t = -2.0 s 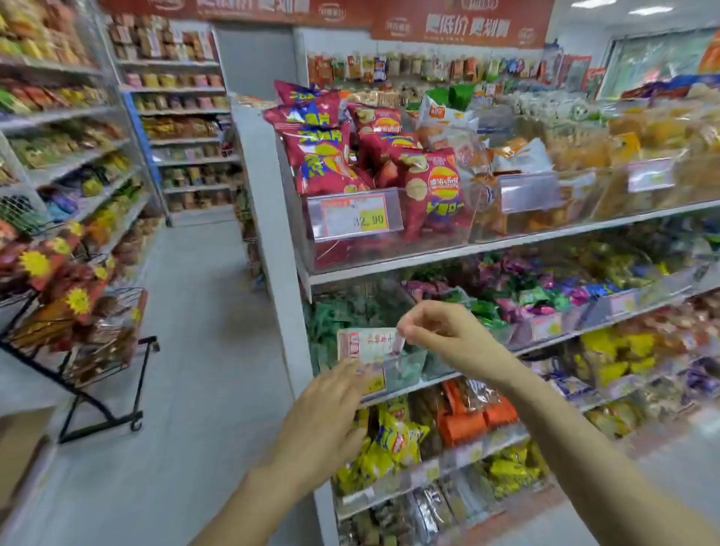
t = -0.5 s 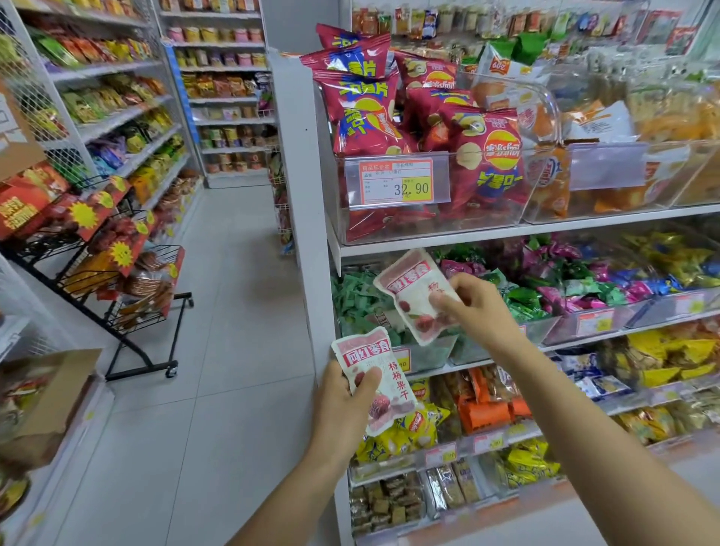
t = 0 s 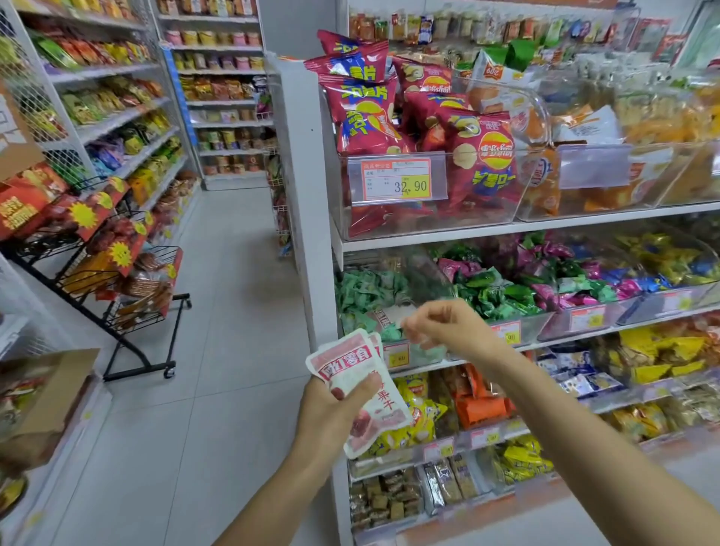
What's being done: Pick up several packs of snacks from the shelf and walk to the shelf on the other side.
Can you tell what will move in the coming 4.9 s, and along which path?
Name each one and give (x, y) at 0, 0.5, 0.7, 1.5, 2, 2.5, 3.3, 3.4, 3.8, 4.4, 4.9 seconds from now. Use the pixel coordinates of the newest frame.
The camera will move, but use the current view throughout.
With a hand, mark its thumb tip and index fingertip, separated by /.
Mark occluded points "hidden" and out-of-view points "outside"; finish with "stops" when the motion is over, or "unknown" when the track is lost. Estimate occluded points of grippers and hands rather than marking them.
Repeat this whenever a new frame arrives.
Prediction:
white and pink dried bayberry pack: (353, 388) (346, 398) (345, 397) (412, 406) (598, 502) (681, 504) outside outside outside outside outside
white and pink dried bayberry pack: (363, 392) (342, 406) (342, 404) (412, 412) (601, 509) (679, 508) outside outside outside outside outside
white and pink dried bayberry pack: (388, 322) (384, 320) (383, 325) (474, 409) outside outside outside outside outside outside outside
left hand: (378, 382)/(369, 365) (335, 391)/(338, 370) (336, 389)/(336, 367) (422, 399)/(416, 383) (610, 503)/(608, 478) (693, 501)/(681, 489) outside outside outside outside outside
right hand: (407, 320)/(406, 333) (397, 310)/(390, 304) (398, 328)/(392, 314) (480, 398)/(496, 381) (661, 540)/(650, 540) outside outside outside outside outside outside

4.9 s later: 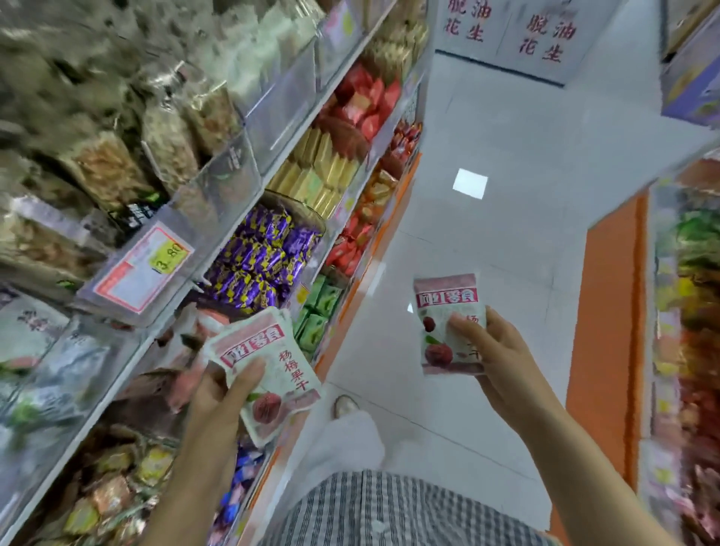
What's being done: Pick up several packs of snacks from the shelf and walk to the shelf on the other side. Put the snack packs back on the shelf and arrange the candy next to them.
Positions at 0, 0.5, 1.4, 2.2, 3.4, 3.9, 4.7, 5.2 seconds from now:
white and pink dried bayberry pack: (264, 371) (231, 321) outside outside outside outside stops
white and pink dried bayberry pack: (264, 376) (251, 330) outside outside outside outside stops
white and pink dried bayberry pack: (450, 324) (284, 252) outside outside outside outside outside hidden
left hand: (268, 372)/(260, 345) (232, 289)/(198, 280) outside outside outside outside outside outside
right hand: (456, 315)/(443, 305) (288, 246)/(265, 247) outside outside outside outside outside outside

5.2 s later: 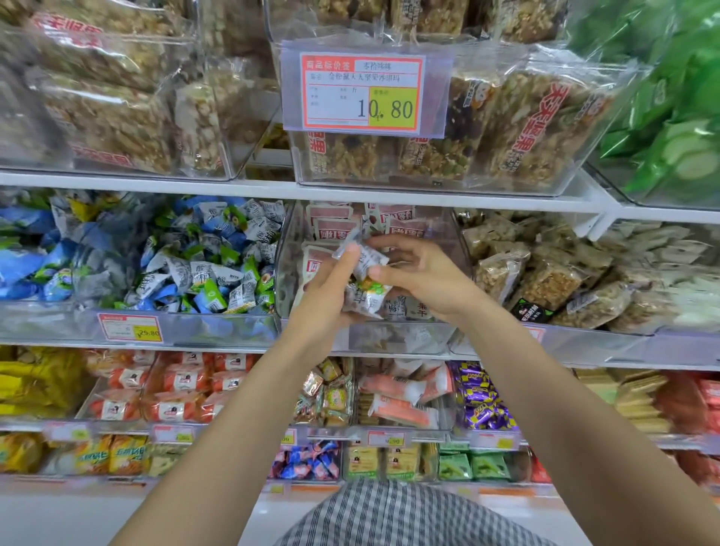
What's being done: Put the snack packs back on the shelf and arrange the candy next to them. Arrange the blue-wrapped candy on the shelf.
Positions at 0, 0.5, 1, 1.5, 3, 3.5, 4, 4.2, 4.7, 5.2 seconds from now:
bunch of white and green candies: (363, 278) (338, 278) (311, 274) (197, 294) outside hidden hidden hidden hidden hidden
bunch of blue and green candies: hidden hidden hidden hidden (60, 270) (15, 242) (1, 260) (6, 263) outside outside
left hand: (362, 246)/(366, 250) (343, 256)/(324, 254) (309, 247)/(286, 243) (216, 287)/(209, 251) outside outside outside outside outside outside
right hand: (368, 271)/(366, 245) (355, 282)/(341, 254) (336, 266)/(341, 267) (207, 279)/(224, 263) outside/(10, 240) outside outside/(9, 274) outside (2, 215)/(8, 201) (20, 225)/(32, 230)

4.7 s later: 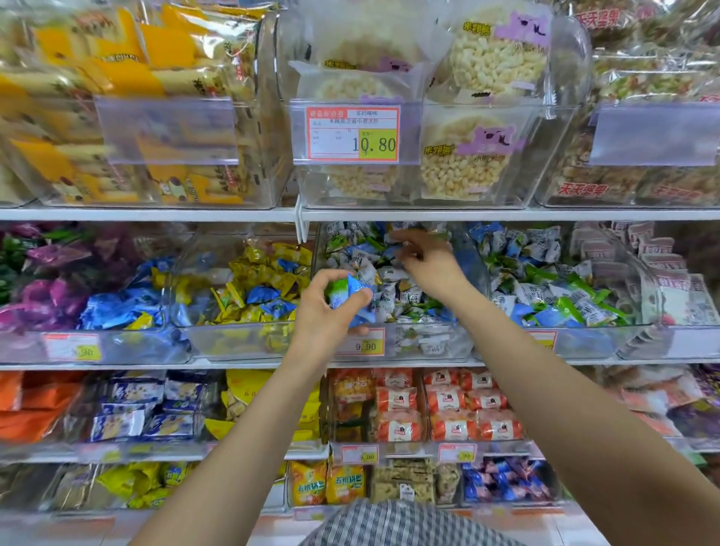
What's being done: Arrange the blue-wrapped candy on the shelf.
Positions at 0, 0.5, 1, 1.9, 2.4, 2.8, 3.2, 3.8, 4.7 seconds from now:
bunch of blue and green candies: (350, 298) (342, 300) (365, 286) (338, 293) (523, 297) (558, 292) (575, 307) stops
bunch of white and green candies: hidden hidden hidden hidden hidden hidden hidden outside (707, 290)
left hand: (369, 290)/(355, 276) (362, 293)/(349, 278) (376, 284)/(367, 271) (349, 286)/(343, 284) (550, 293)/(520, 266) (585, 304)/(562, 279) (689, 322)/(677, 282) outside (712, 290)/(694, 285)
right hand: (401, 250)/(390, 238) (388, 258)/(389, 262) (387, 278)/(388, 281) (393, 239)/(401, 237) (558, 300)/(555, 295) (704, 283)/(687, 279) (698, 313)/(678, 293) outside (684, 322)/(684, 320)

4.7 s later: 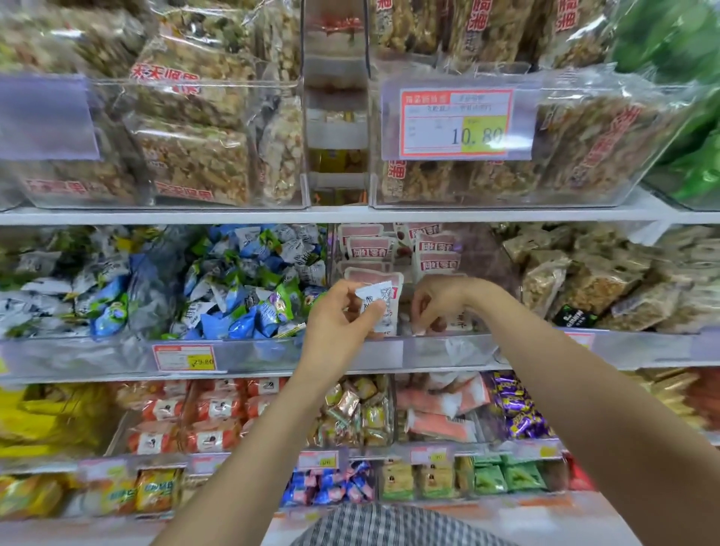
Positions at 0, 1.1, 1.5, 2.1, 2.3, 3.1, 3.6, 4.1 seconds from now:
bunch of white and green candies: (379, 298) (391, 301) (384, 298) (345, 301) (341, 309) (347, 306) (340, 306) (346, 316)
white and pink dried bayberry pack: hidden (430, 307) (430, 307) hidden hidden (438, 323) (386, 256) (373, 260)
left hand: (380, 298)/(372, 292) (389, 292)/(387, 288) (383, 284)/(381, 282) (346, 292)/(340, 288) (347, 298)/(341, 295) (349, 297)/(343, 291) (345, 296)/(339, 290) (355, 306)/(347, 303)
right hand: (415, 328)/(416, 326) (455, 334)/(453, 329) (425, 258)/(431, 265) (376, 300)/(391, 275) (368, 303)/(378, 272) (398, 336)/(395, 340) (395, 272)/(391, 264) (384, 265)/(378, 258)

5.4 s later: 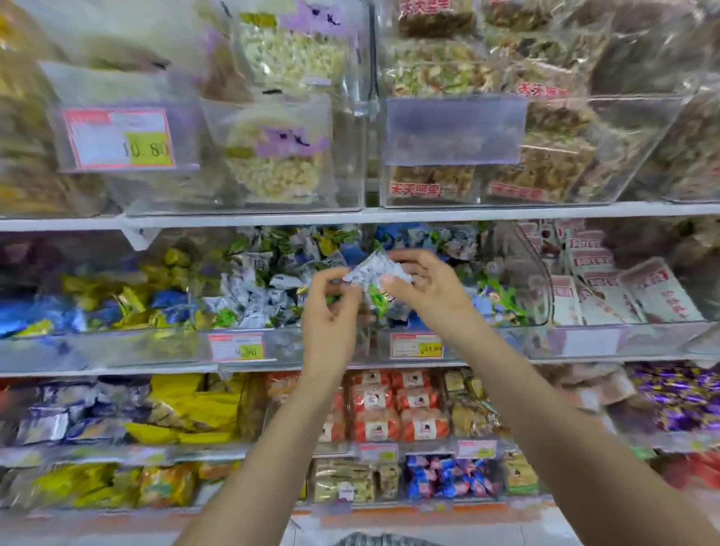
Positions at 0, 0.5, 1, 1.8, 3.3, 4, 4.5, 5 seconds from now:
bunch of white and green candies: (377, 281) (290, 278) (300, 289) hidden hidden hidden hidden hidden
blue wrapped candies: hidden hidden hidden (88, 270) (50, 282) (399, 301) (430, 313) (430, 313)
left hand: (355, 282)/(351, 272) (273, 303)/(251, 260) (286, 304)/(294, 280) (297, 278)/(304, 256) (292, 273)/(296, 267) (419, 305)/(420, 290) (404, 324)/(404, 303) (422, 341)/(426, 310)
right hand: (381, 274)/(385, 255) (280, 277)/(292, 258) (329, 307)/(343, 291) (303, 292)/(317, 268) (288, 292)/(294, 266) (449, 316)/(454, 297) (410, 303)/(413, 294) (424, 283)/(437, 284)

